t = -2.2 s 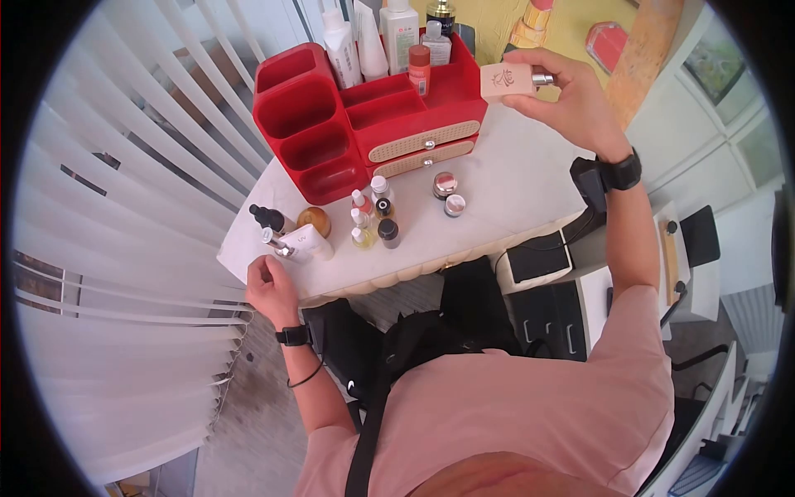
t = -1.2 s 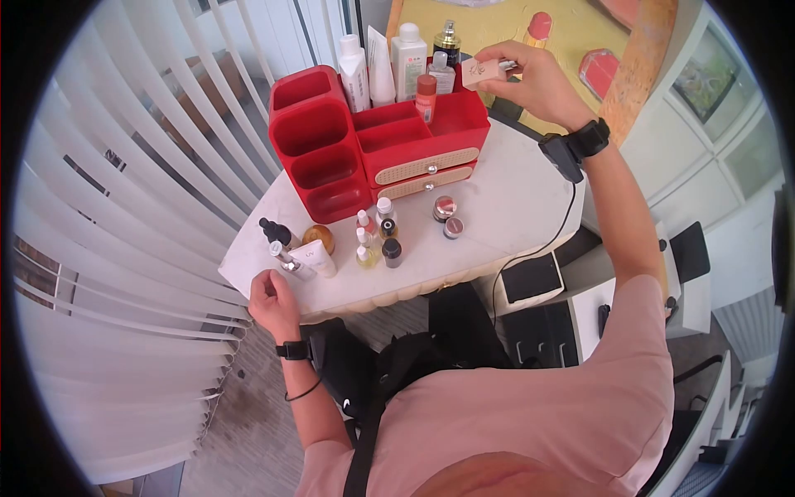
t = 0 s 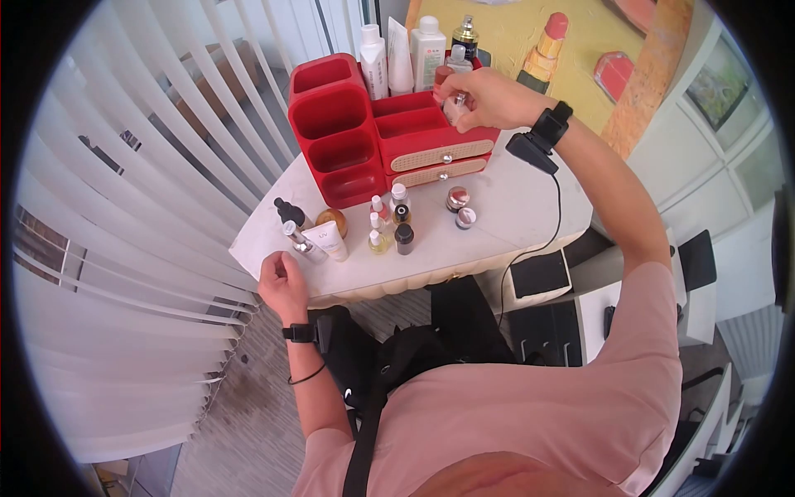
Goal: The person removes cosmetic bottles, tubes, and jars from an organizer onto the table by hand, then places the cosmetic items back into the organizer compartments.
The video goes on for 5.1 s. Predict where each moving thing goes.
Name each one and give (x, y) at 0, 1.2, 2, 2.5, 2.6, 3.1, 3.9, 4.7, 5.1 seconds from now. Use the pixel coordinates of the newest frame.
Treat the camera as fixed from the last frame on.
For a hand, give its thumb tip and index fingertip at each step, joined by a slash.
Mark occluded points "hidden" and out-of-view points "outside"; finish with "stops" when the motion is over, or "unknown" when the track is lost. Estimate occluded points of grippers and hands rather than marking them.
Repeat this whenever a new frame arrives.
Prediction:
dark jar with silver lid: (457, 199) (456, 195) (476, 95) stops
small pale jar with silver lid: (466, 217) (466, 217) (466, 217) (466, 217) (466, 217) (466, 217) (466, 217) (488, 205) (491, 97)
right hand: (462, 126)/(448, 99) (453, 199)/(468, 198) (480, 104)/(482, 87) (475, 107)/(473, 94) (476, 105)/(470, 92) (508, 119)/(508, 110) (506, 230)/(503, 203) (493, 211)/(487, 196) (494, 105)/(496, 90)

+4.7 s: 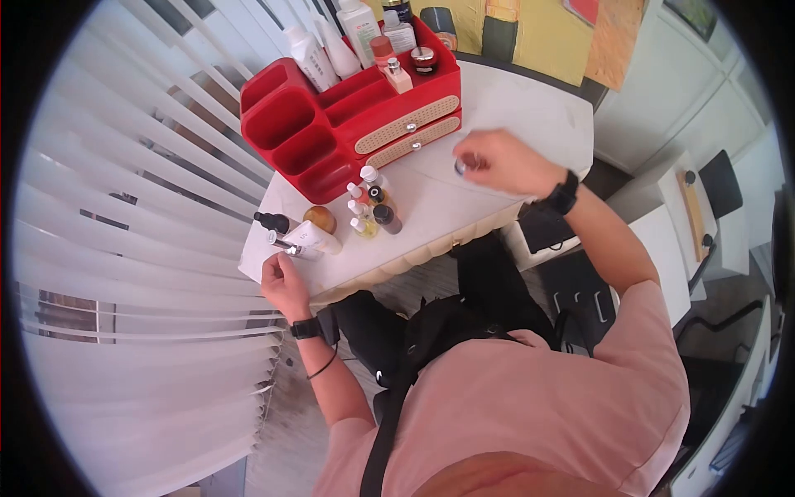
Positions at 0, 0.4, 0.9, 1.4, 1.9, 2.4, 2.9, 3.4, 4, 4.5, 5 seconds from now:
small pale jar with silver lid: (465, 164) (434, 52) (431, 62) (429, 73) stops
right hand: (470, 169)/(460, 155) (437, 59)/(436, 42) (424, 77)/(440, 63) (474, 113)/(504, 127) (483, 192)/(500, 210) (483, 193)/(503, 210) (479, 195)/(500, 210) (570, 225)/(594, 235) (406, 221)/(397, 201) (381, 226)/(374, 209) (393, 217)/(387, 207)

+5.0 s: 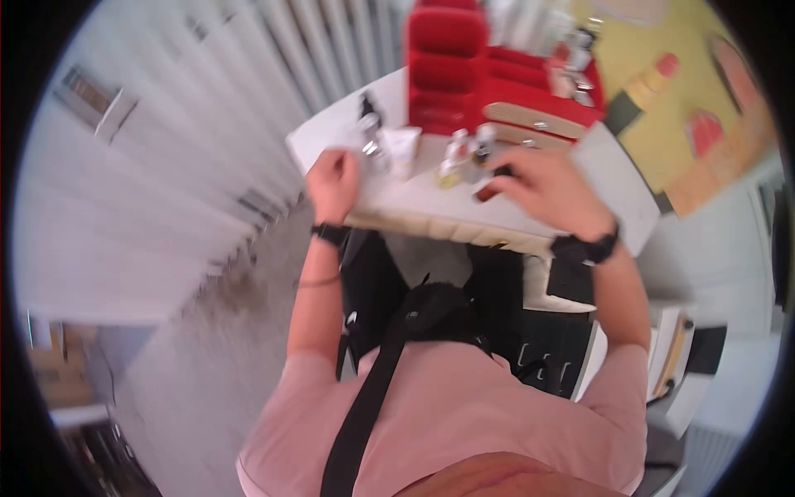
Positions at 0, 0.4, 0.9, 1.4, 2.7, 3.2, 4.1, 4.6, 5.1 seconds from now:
brown bottle with black cap: (493, 186) (593, 109) (564, 42) (533, 53) stops
left hand: (349, 153)/(347, 154) (347, 154)/(346, 156) (308, 140)/(317, 141) (201, 137)/(233, 129) (285, 80)/(300, 85) (311, 85)/(326, 94) (327, 106)/(337, 112) (325, 118)/(327, 131) (336, 123)/(336, 142)
right hand: (504, 181)/(503, 170) (615, 108)/(609, 94) (583, 34)/(582, 27) (537, 43)/(538, 37) (353, 222)/(343, 191) (349, 216)/(345, 197) (356, 217)/(351, 201) (498, 159)/(504, 151) (483, 159)/(496, 147)

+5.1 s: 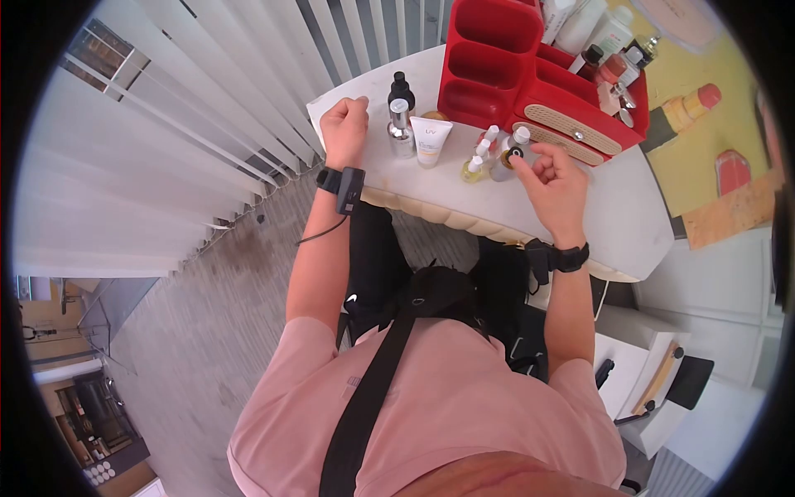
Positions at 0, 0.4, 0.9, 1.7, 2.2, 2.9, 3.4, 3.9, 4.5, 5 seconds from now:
gray bottle with gold collar and black cap: (507, 164) (505, 161) (513, 169) (578, 45) (572, 57) stops
small white bottle with white cap: (518, 138) (518, 138) (518, 138) (518, 138) (518, 138) (518, 138) (519, 145) (526, 161) (619, 92) (615, 40)
right hand: (516, 162)/(531, 151) (502, 164)/(518, 157) (514, 169)/(526, 160) (588, 37)/(597, 35) (577, 53)/(592, 52) (557, 134)/(563, 124) (519, 146)/(528, 141) (533, 161)/(540, 157) (643, 96)/(644, 83) (637, 42)/(636, 32)

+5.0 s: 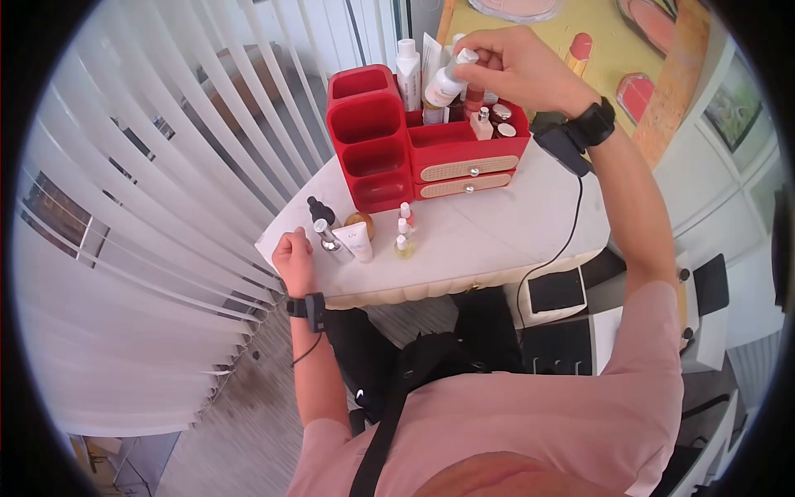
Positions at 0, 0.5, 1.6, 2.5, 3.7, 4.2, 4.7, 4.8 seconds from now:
small white bottle with white cap: (447, 82) (421, 100) (417, 109) stops
pink dropper bottle: (407, 215) (407, 215) (407, 215) (404, 213) (465, 120) (465, 131) stops
right hand: (462, 72)/(462, 60) (428, 84)/(427, 72) (424, 83)/(436, 71) (411, 213)/(405, 203) (479, 113)/(481, 112) (468, 128)/(478, 123) (448, 174)/(449, 167) (436, 212)/(435, 202)

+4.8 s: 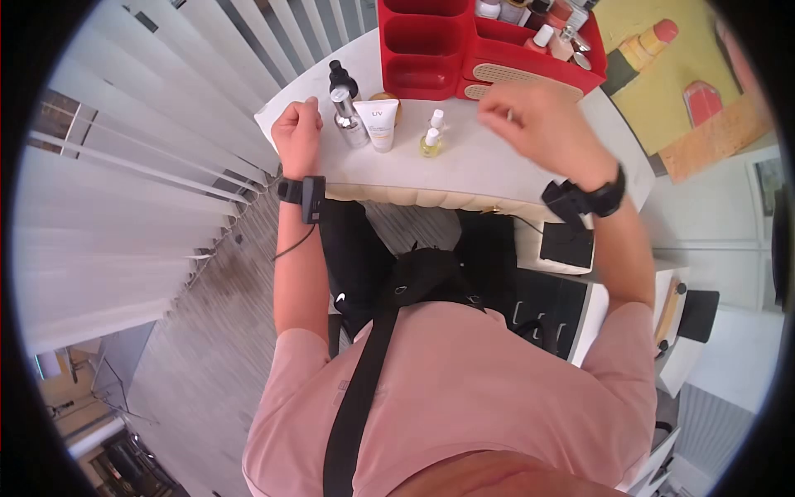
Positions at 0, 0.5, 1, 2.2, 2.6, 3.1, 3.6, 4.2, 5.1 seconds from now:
yellow dropper bottle: (431, 144) (430, 143) (443, 156) (523, 34) (520, 35) (520, 35) (520, 35) (520, 35) hidden
clear dropper bottle: (436, 123) (436, 123) (436, 123) (436, 123) (436, 123) (436, 126) (464, 110) (503, 20) (492, 21)
right hand: (491, 113)/(492, 101) (436, 147)/(434, 128) (446, 158)/(450, 150) (520, 36)/(530, 34) (510, 47)/(515, 37) (441, 122)/(444, 104) (473, 107)/(473, 99) (514, 9)/(519, 12) (518, 41)/(522, 32)

